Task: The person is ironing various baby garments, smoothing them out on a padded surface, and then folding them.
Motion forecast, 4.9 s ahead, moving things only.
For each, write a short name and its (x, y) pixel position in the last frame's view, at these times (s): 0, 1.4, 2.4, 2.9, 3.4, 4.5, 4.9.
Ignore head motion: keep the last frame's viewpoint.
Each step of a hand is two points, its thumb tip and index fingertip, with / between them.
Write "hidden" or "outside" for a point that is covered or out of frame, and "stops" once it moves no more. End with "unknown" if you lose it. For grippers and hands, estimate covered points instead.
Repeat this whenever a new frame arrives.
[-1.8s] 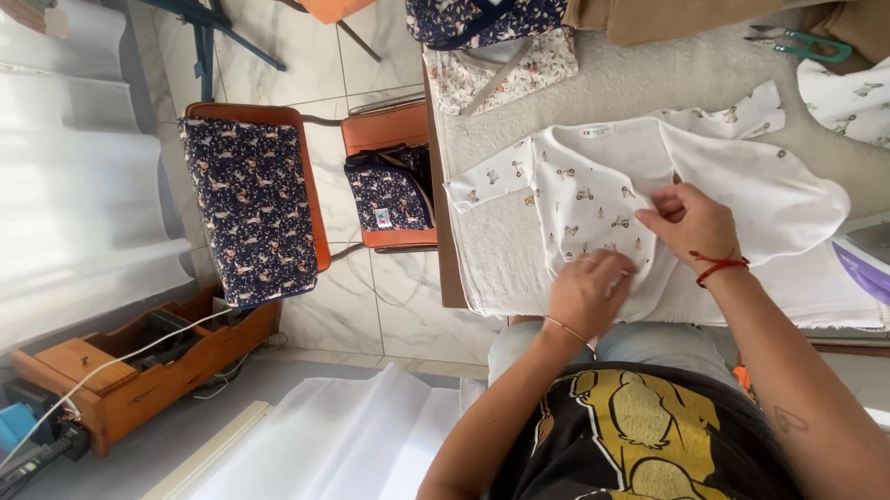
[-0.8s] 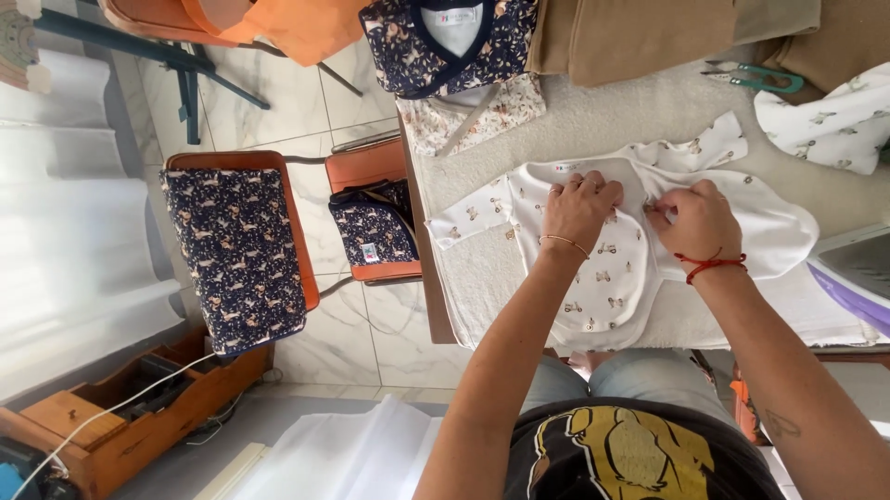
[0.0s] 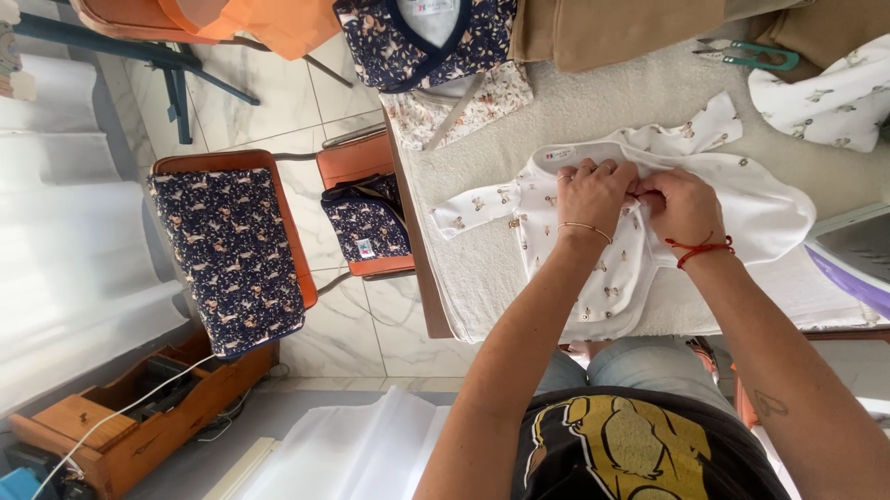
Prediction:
white printed baby bodysuit: (605, 243) (599, 234) (589, 240) (591, 234) (592, 225) (578, 238) (580, 235)
left hand: (630, 190)/(619, 187) (526, 184)/(547, 164) (582, 343)/(574, 338) (578, 330)/(567, 328) (579, 323)/(571, 320) (548, 276)/(553, 264) (570, 291)/(560, 290)
right hand: (653, 193)/(640, 190) (648, 282)/(668, 279) (608, 337)/(607, 334) (604, 323)/(608, 317) (606, 320)/(611, 314) (644, 260)/(629, 238) (748, 205)/(751, 197)

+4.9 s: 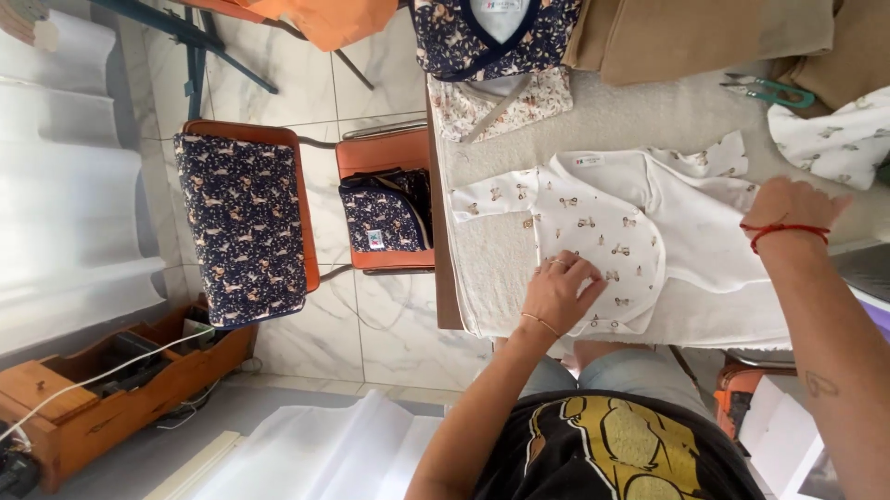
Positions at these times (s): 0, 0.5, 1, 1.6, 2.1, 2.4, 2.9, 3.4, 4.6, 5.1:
white printed baby bodysuit: (609, 236) (596, 232) (600, 229) (613, 234) (612, 237) (682, 219) (628, 241) (619, 234) (608, 216) (611, 219)
purple and white iron: (869, 285) (869, 285) (869, 285) (869, 285) (869, 285) (869, 285) (869, 285) (869, 285) (631, 310) (583, 290)
left hand: (602, 282)/(592, 280) (532, 250)/(549, 269) (646, 302)/(649, 276) (571, 215)/(561, 191) (596, 217)/(599, 216) (649, 113)/(685, 76) (548, 298)/(530, 315) (551, 214)/(542, 232) (532, 227)/(517, 221) (534, 223)/(524, 221)
right hand: (766, 226)/(768, 220) (630, 259)/(632, 256) (796, 163)/(792, 155) (638, 257)/(647, 253) (629, 302)/(632, 296) outside (696, 348)/(681, 342) (837, 341)/(849, 345) (622, 313)/(652, 324) (572, 293)/(608, 291)

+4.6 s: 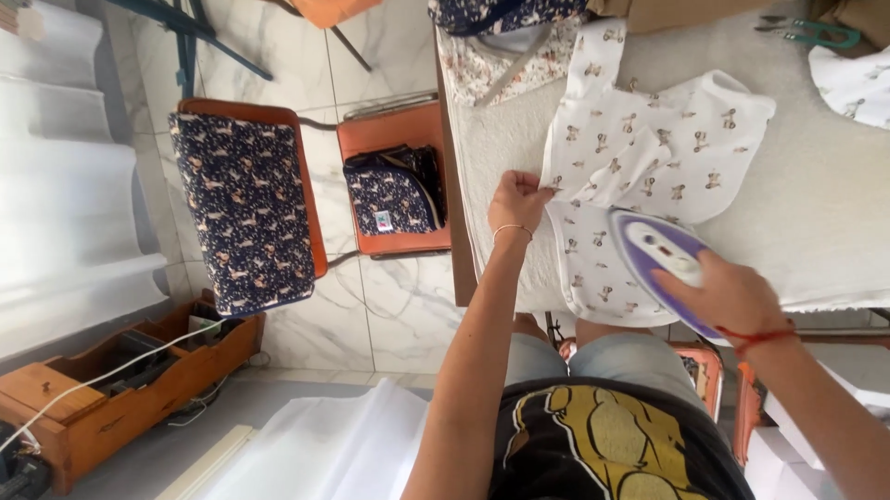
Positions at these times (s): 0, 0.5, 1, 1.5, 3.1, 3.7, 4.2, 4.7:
white printed baby bodysuit: (633, 174) (637, 175) (634, 183) (632, 182) (655, 199) (688, 205) (674, 285) (622, 241)
purple and white iron: (670, 267) (617, 248) (634, 275) (637, 286) (840, 231) (857, 239) stops
left hand: (550, 191)/(534, 186) (553, 186)/(541, 185) (551, 186)/(540, 187) (551, 182)/(542, 186) (571, 214)/(565, 212) (636, 248)/(639, 240) (582, 297)/(586, 281) (527, 179)/(513, 169)
right hand: (655, 274)/(685, 284) (600, 256)/(636, 254) (620, 301)/(656, 280) (621, 310)/(648, 300) (849, 304)/(829, 291) (661, 265)/(673, 215) (787, 331)/(757, 300) (725, 195)/(740, 197)

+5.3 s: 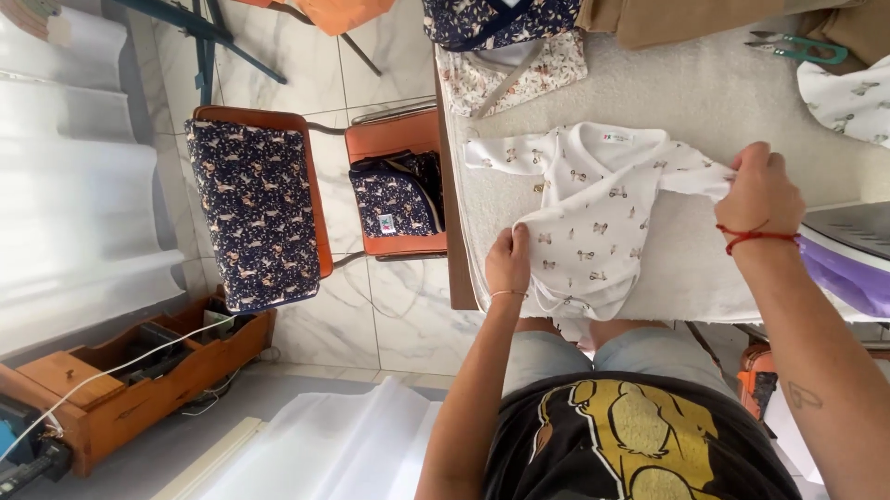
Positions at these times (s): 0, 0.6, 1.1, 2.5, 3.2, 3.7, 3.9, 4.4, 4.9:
white printed baby bodysuit: (598, 215) (602, 204) (611, 207) (596, 228) (592, 223) (584, 232) (590, 228) (598, 222) (610, 223)
left hand: (521, 227)/(525, 250) (633, 270)/(627, 269) (628, 280)/(629, 269) (557, 181)/(554, 185) (543, 201)/(534, 202) (538, 201)/(527, 208) (540, 230)/(530, 231) (534, 232)/(529, 239) (549, 232)/(539, 219)
right hand: (735, 186)/(741, 169) (697, 191)/(688, 156) (719, 169)/(709, 146) (571, 190)/(574, 187) (556, 185)/(560, 182) (549, 166)/(552, 158) (554, 176)/(552, 156) (625, 276)/(629, 262) (650, 279)/(657, 275)

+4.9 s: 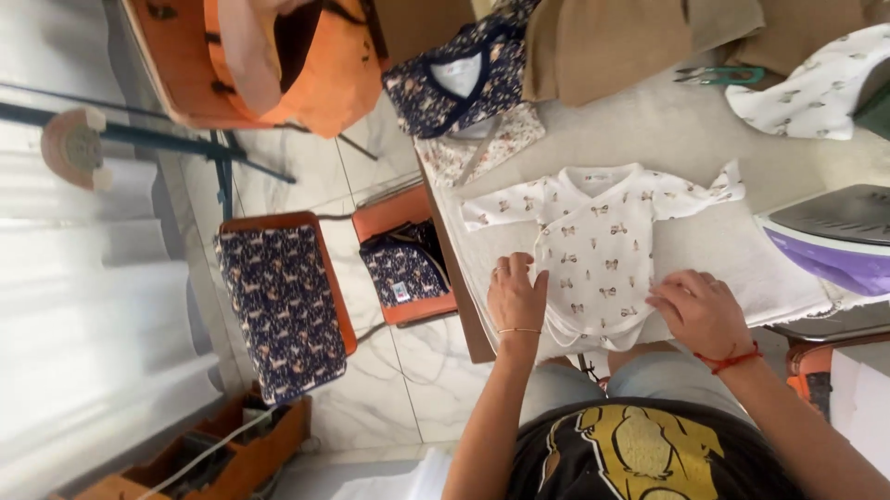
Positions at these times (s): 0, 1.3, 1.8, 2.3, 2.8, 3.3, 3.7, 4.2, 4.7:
purple and white iron: (834, 240) (834, 240) (834, 240) (834, 240) (834, 240) (834, 240) (834, 240) (834, 240) (762, 274)
left hand: (545, 272)/(533, 263) (665, 249)/(689, 210) (644, 251)/(689, 198) (657, 239)/(700, 206) (632, 236)/(695, 208) (638, 234)/(697, 206) (705, 275)/(731, 224) (731, 327)/(764, 268) (688, 305)/(700, 307)
right hand: (650, 299)/(656, 293) (721, 297)/(727, 299) (746, 250)/(751, 250) (746, 247)/(759, 248) (745, 260)/(748, 260) (739, 271)/(768, 251) (732, 277)/(762, 253) (841, 306)/outside (779, 283)/(812, 269)

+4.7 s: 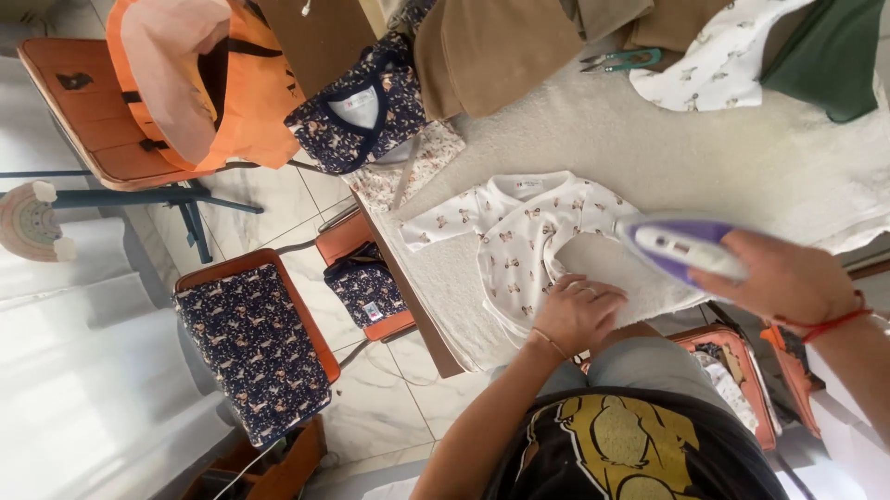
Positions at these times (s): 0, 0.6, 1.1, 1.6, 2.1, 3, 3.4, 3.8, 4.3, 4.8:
white printed baby bodysuit: (531, 243) (531, 243) (531, 243) (531, 243) (533, 253) (817, 90) outside outside stops
purple and white iron: (695, 253) (677, 256) (654, 225) (711, 199) (756, 200) stops
left hand: (614, 305)/(626, 306) (563, 290)/(571, 287) (532, 295)/(540, 291) (512, 295)/(520, 287) (457, 219)/(446, 204) (600, 197)/(593, 185) (792, 24)/(774, 26) (618, 211)/(608, 202) (638, 370)/(638, 348) (626, 450)/(630, 426)
right hand: (690, 275)/(724, 253) (662, 267)/(697, 252) (644, 241)/(684, 224) (698, 206)/(748, 195) (667, 204)/(669, 182) unknown

